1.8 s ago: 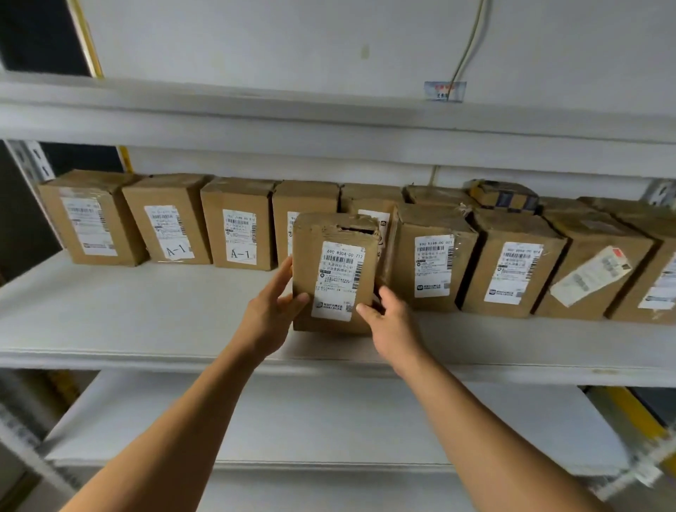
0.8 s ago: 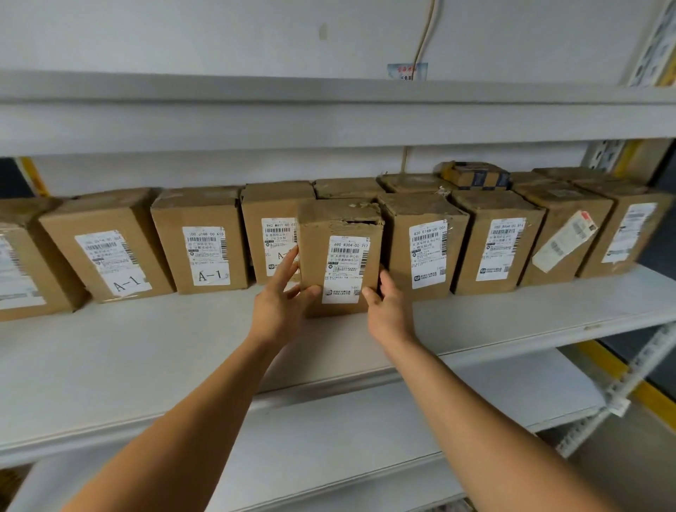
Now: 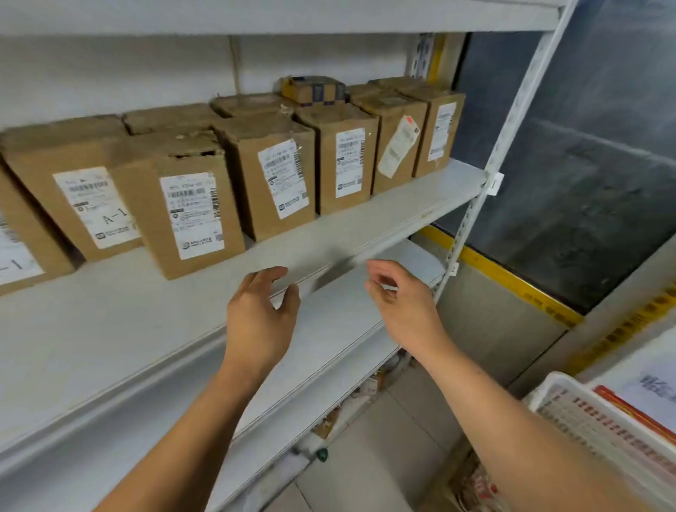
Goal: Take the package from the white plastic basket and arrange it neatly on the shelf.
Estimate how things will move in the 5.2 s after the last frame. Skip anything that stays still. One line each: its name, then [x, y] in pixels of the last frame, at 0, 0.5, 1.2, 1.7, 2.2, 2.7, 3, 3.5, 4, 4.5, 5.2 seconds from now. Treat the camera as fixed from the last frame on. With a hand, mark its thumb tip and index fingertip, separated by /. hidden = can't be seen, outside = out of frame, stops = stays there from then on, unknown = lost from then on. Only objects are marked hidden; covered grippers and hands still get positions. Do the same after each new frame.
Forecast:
cardboard box marked A-2: hidden hidden [599, 492] [546, 501] [549, 505] [634, 482] outside outside [488, 265] [191, 295] [11, 280]
left hand: [291, 288]/[285, 269] [529, 341]/[521, 322] [603, 470]/[589, 452] [531, 491]/[512, 474] [531, 492]/[525, 482] [607, 447]/[605, 429] outside/[673, 365] [647, 331]/[621, 292] [411, 301]/[400, 244] [128, 358]/[85, 299] outside
right hand: [370, 284]/[367, 266] [590, 367]/[585, 353] [660, 506]/[664, 507] outside outside [663, 503]/outside outside outside/[667, 312] [512, 289]/[487, 238] [253, 298]/[231, 260] [105, 292]/[90, 264]

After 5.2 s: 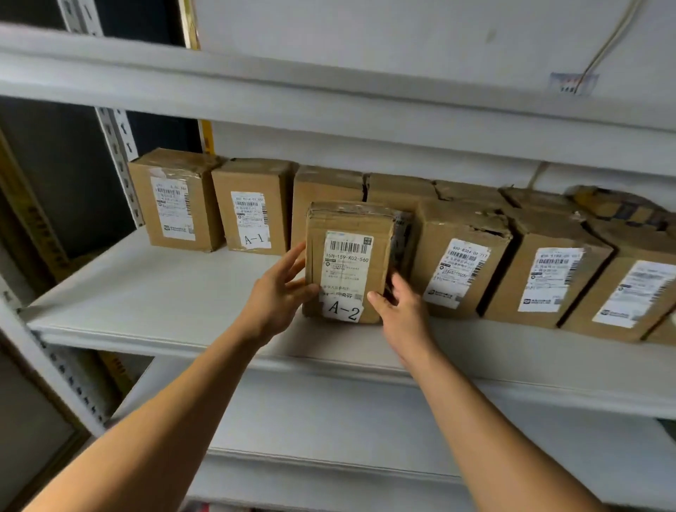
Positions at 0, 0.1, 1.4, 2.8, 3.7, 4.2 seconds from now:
cardboard box marked A-2: [348, 265] [354, 261] [371, 254] stops
left hand: [312, 288]/[308, 238] [318, 286]/[316, 236] [454, 351]/[454, 333] outside outside outside
right hand: [371, 295]/[374, 273] [373, 295]/[380, 274] [516, 379]/[517, 357] outside outside outside

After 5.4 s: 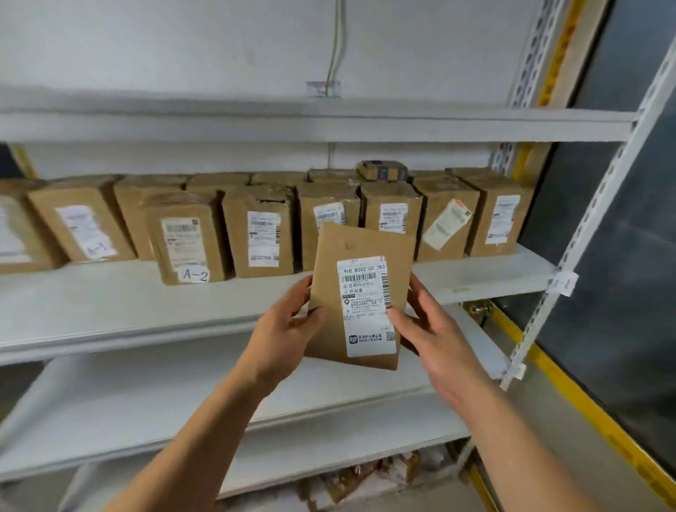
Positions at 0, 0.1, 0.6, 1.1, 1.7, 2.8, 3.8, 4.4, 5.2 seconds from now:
cardboard box with white label and small scuff: [360, 297] [324, 288] [134, 267] [69, 254] [111, 243] [119, 241] stops
left hand: [319, 311]/[328, 277] [284, 306]/[289, 271] [93, 295]/[78, 259] [28, 281]/[16, 243] [70, 270]/[63, 234] [149, 285]/[147, 266] outside outside outside
right hand: [389, 308]/[404, 268] [353, 297]/[365, 256] [172, 280]/[162, 239] [101, 276]/[121, 239] [138, 268]/[154, 241] [194, 290]/[198, 262] outside outside outside

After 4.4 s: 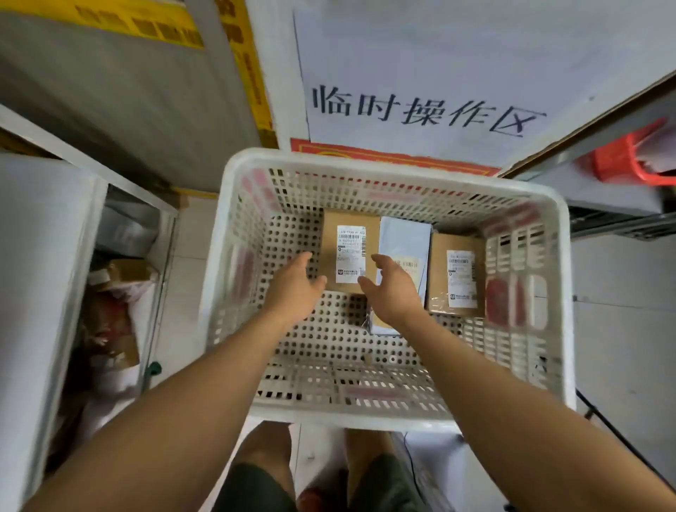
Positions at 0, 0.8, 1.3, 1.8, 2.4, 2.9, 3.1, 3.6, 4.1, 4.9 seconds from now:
cardboard box with white label: [350, 251] [329, 251] [247, 282] hidden hidden hidden hidden hidden hidden hidden
left hand: [324, 274]/[307, 249] [324, 285]/[317, 265] [241, 319]/[198, 245] unknown
right hand: [361, 276]/[374, 255] [344, 276]/[365, 251] [317, 304]/[325, 235] unknown

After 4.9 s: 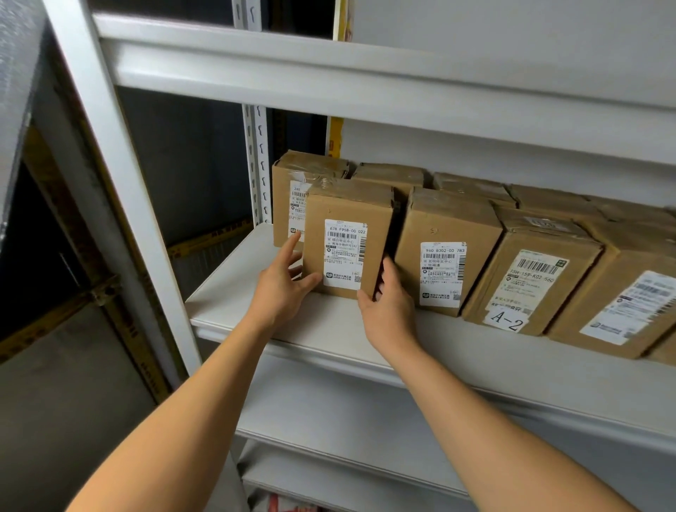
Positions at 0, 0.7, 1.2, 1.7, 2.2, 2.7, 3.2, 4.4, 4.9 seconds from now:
left hand: [319, 275]/[299, 231] [639, 400]/[619, 359] outside outside unknown
right hand: [363, 292]/[385, 255] outside outside unknown

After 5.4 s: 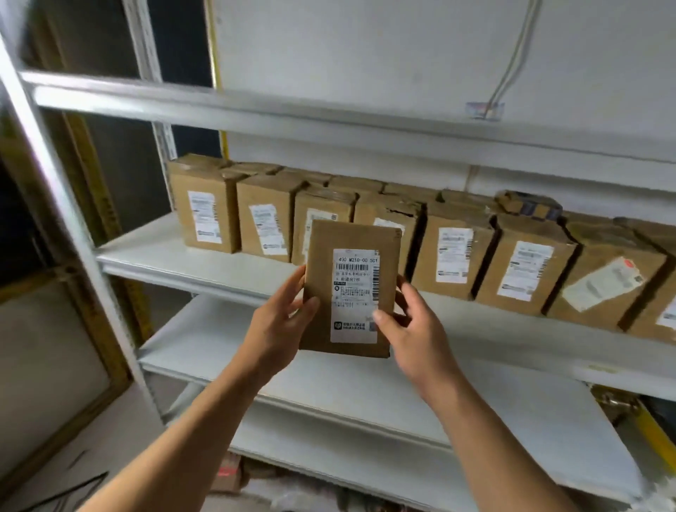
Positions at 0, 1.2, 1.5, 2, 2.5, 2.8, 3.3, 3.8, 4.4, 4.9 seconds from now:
taped cardboard box with white label: [351, 289] [126, 209] [138, 205] [148, 198] [157, 199] [156, 200] [156, 200] hidden hidden hidden
left hand: [312, 299]/[309, 263] [100, 224]/[83, 197] [114, 220]/[101, 200] [129, 210]/[127, 190] [137, 213]/[133, 192] [137, 222]/[123, 214] [218, 255]/[219, 245] [390, 301]/[396, 288] outside outside
right hand: [377, 310]/[381, 277] [153, 227]/[165, 205] [156, 225]/[174, 209] [158, 225]/[175, 203] [164, 229]/[183, 204] [170, 235]/[172, 219] [253, 264]/[250, 253] [426, 320]/[429, 307] outside outside

